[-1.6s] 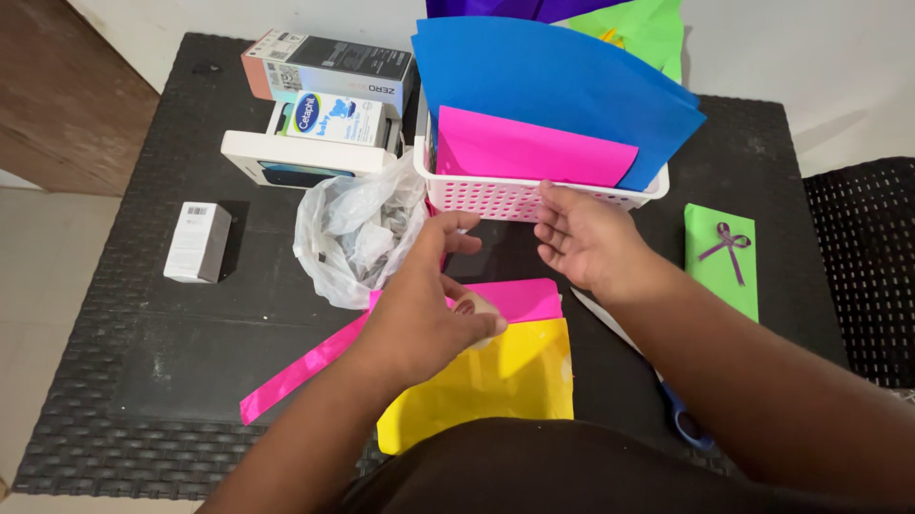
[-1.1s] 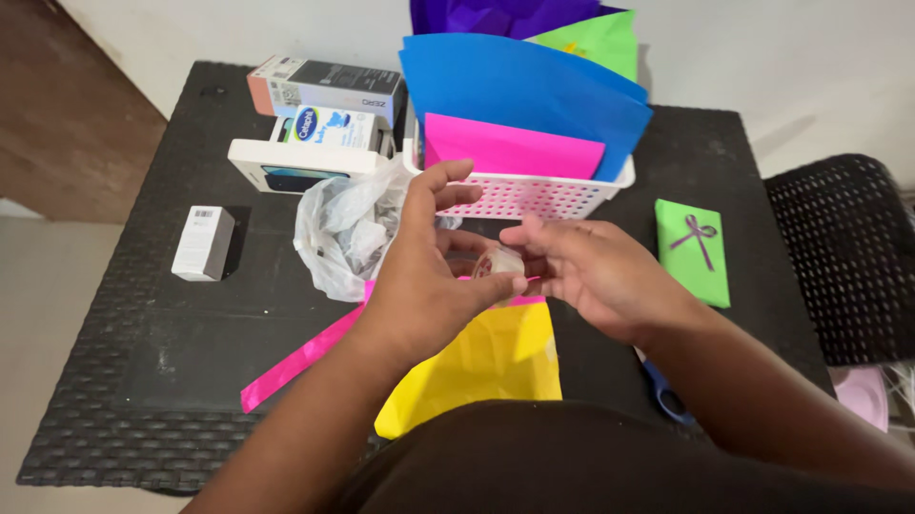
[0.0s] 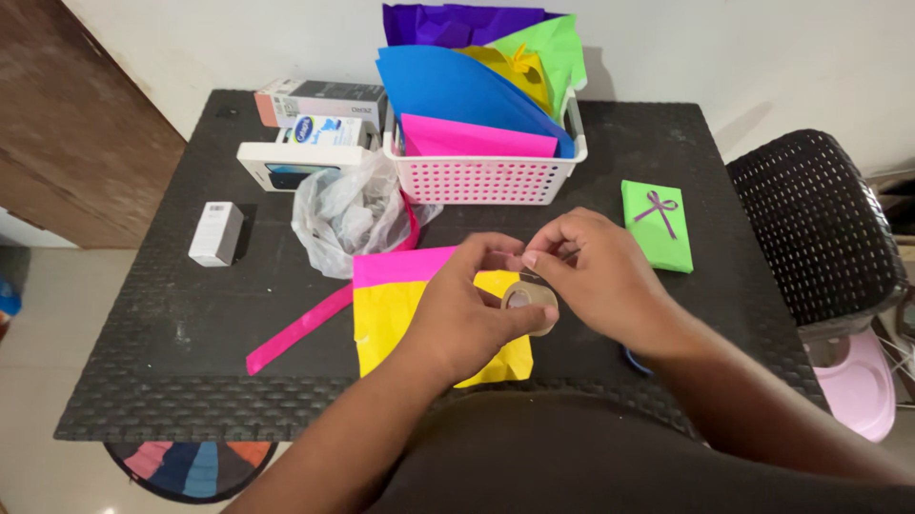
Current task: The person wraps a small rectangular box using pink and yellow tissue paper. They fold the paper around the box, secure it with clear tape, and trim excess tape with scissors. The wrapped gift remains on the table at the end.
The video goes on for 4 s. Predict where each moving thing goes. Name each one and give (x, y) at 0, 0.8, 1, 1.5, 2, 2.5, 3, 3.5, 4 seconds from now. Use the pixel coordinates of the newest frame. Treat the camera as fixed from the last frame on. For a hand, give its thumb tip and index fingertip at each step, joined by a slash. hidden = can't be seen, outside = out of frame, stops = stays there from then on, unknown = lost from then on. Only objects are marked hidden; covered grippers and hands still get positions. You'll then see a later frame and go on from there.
clear tape roll: (529, 307) (636, 326) (626, 315) (607, 300) (534, 278) (441, 288) (410, 290) (426, 279) (440, 273)
blue-handled scissors: (633, 357) (633, 357) (633, 357) (640, 293) (636, 288) (588, 294) (561, 294) (610, 295) (586, 314)
left hand: (550, 319)/(524, 261) (639, 340)/(604, 267) (617, 335)/(587, 258) (597, 318)/(574, 249) (526, 295)/(518, 231) (443, 308)/(452, 238) (419, 308)/(434, 242) (432, 304)/(412, 233) (447, 299)/(425, 229)
right hand: (529, 261)/(537, 256) (624, 262)/(624, 238) (657, 341)/(656, 317) (654, 343)/(673, 319) (683, 328)/(662, 320) (637, 339)/(626, 317) (612, 339)/(608, 322) (626, 339)/(636, 339) (541, 285)/(552, 279)

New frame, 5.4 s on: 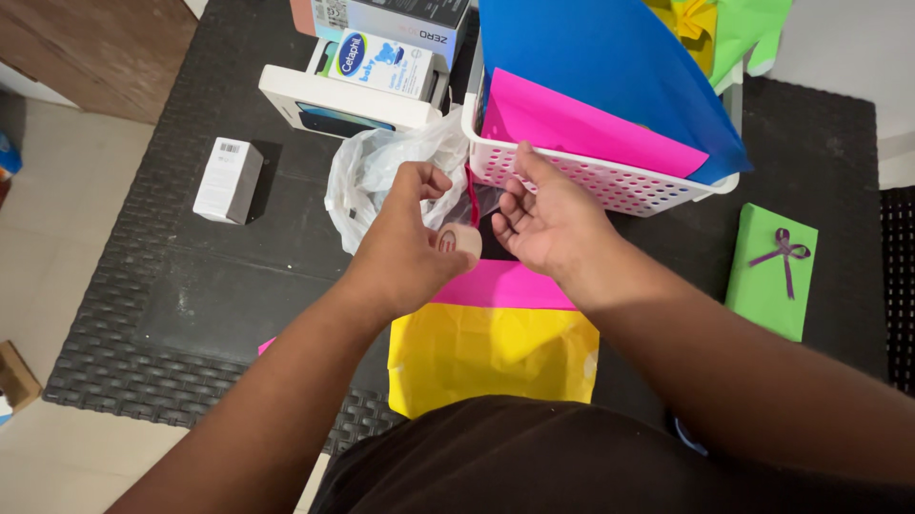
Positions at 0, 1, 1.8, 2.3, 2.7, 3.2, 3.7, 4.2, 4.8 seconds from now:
clear tape roll: (459, 244) (702, 331) (713, 359) stops
box in pink and yellow paper: (493, 337) (493, 337) (494, 351) (507, 351) (518, 356) (518, 349) (515, 355) (518, 359) (520, 366)
left hand: (471, 261)/(444, 183) (504, 324)/(463, 240) (418, 339)/(410, 343) (431, 357)/(424, 356) (429, 328)/(402, 305) (428, 349)/(422, 312) (415, 345)/(392, 307) (407, 347)/(391, 313) (423, 364)/(401, 312)
right hand: (525, 147)/(522, 170) (661, 332)/(697, 289) (582, 356)/(579, 347) (586, 362)/(581, 349) (625, 327)/(610, 339) (631, 335)/(627, 319) (626, 344)/(621, 353) (637, 347)/(621, 348) (634, 355)/(635, 344)

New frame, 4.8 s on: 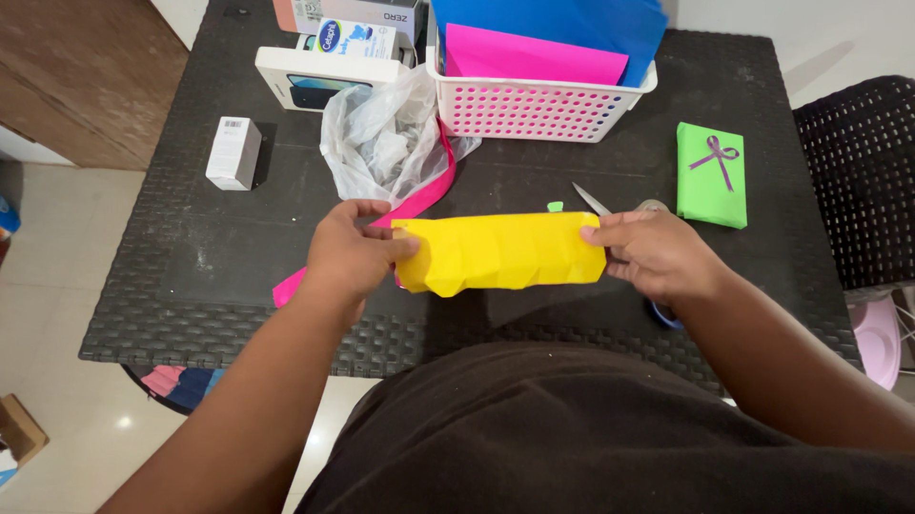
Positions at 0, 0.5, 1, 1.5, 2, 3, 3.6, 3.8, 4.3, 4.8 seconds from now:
box in pink and yellow paper: (496, 253) (515, 254) (492, 221) (512, 203) (508, 207) (514, 199) (396, 176) (404, 165) (428, 146) (439, 167)
left hand: (411, 243)/(388, 211) (486, 262)/(481, 192) (493, 244)/(481, 207) (529, 216)/(454, 150) (497, 207)/(481, 188) (516, 217)/(497, 178) (399, 179)/(386, 171) (403, 171)/(387, 168) (426, 153)/(413, 155) (438, 169)/(421, 175)
right hand: (589, 225)/(591, 225) (584, 224)/(598, 200) (612, 185)/(614, 195) (548, 221)/(530, 194) (547, 219)/(527, 192) (525, 217)/(530, 154) (550, 118)/(563, 105) (543, 89)/(569, 67) (547, 87)/(556, 80) (555, 82)/(567, 77)

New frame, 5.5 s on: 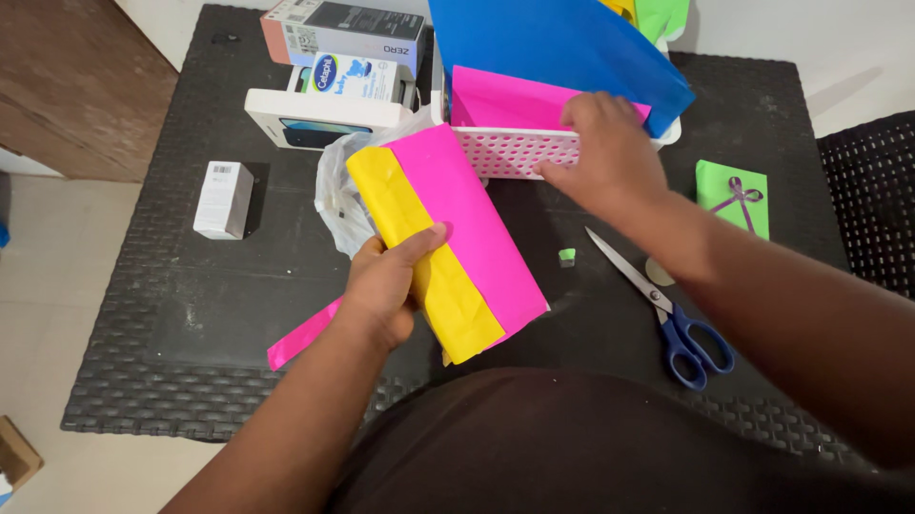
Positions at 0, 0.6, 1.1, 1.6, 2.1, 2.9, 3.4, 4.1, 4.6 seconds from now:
box in pink and yellow paper: (448, 243) (451, 236) (485, 236) (463, 207) (476, 229) (492, 284) (501, 321) stops
left hand: (442, 229)/(428, 222) (443, 223)/(425, 217) (493, 225)/(412, 144) (461, 192)/(415, 134) (504, 257)/(441, 154) (474, 299)/(449, 220) (496, 338)/(473, 285) (495, 357)/(473, 276) (494, 358)/(473, 276)
right hand: (552, 163)/(575, 128) (567, 138)/(581, 132) (497, 195)/(505, 183) (543, 167)/(533, 174) (543, 205)/(538, 209) (543, 272)/(544, 269) (535, 332)/(537, 321) (519, 305)/(519, 296) (495, 290)/(491, 281)

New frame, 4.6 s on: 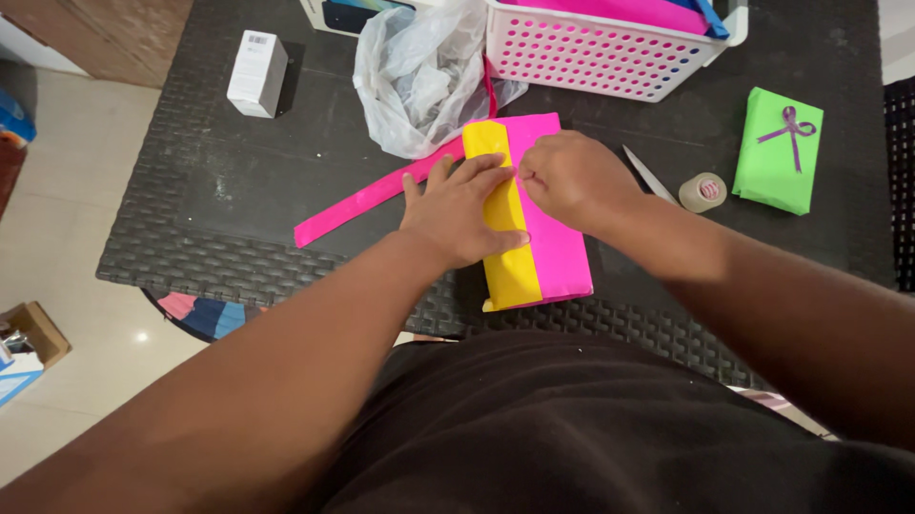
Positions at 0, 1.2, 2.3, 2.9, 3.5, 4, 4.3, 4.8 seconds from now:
box in pink and yellow paper: (528, 211) (529, 214) (529, 216) (533, 217) (605, 184) (621, 177) (619, 186) (614, 189)
left hand: (522, 247)/(506, 169) (524, 250)/(508, 173) (525, 248)/(509, 171) (498, 183)/(490, 167) (552, 204)/(528, 146) (576, 194)/(574, 128) (585, 193)/(592, 151) (591, 184)/(585, 159)
right hand: (527, 183)/(524, 176) (531, 205)/(528, 200) (577, 244)/(531, 209) (563, 213)/(559, 200) (639, 215)/(659, 135) (679, 193)/(690, 156) (682, 199)/(681, 163) (682, 194)/(676, 174)

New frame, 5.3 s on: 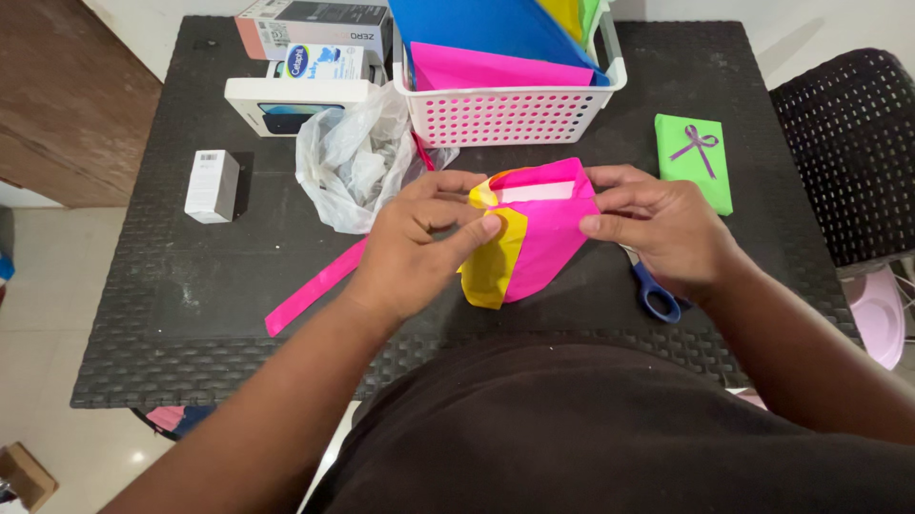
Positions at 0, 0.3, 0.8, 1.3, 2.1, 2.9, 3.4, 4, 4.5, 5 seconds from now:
box in pink and yellow paper: (528, 233) (521, 230) (525, 239) (521, 246) (519, 240) (521, 240) (521, 246) (459, 199) (418, 189) (419, 188)
left hand: (492, 225)/(494, 224) (492, 217)/(489, 198) (486, 226)/(499, 180) (489, 224)/(492, 186) (480, 221)/(511, 208) (496, 250)/(497, 214) (502, 261)/(513, 215) (436, 228)/(437, 167) (401, 213)/(395, 154) (398, 212)/(395, 158)
right hand: (589, 222)/(574, 204) (589, 211)/(576, 202) (584, 210)/(561, 181) (585, 210)/(576, 199) (580, 222)/(578, 205) (573, 232)/(576, 215) (577, 238)/(567, 220) (577, 121)/(576, 119) (483, 97)/(485, 108) (462, 94)/(465, 97)

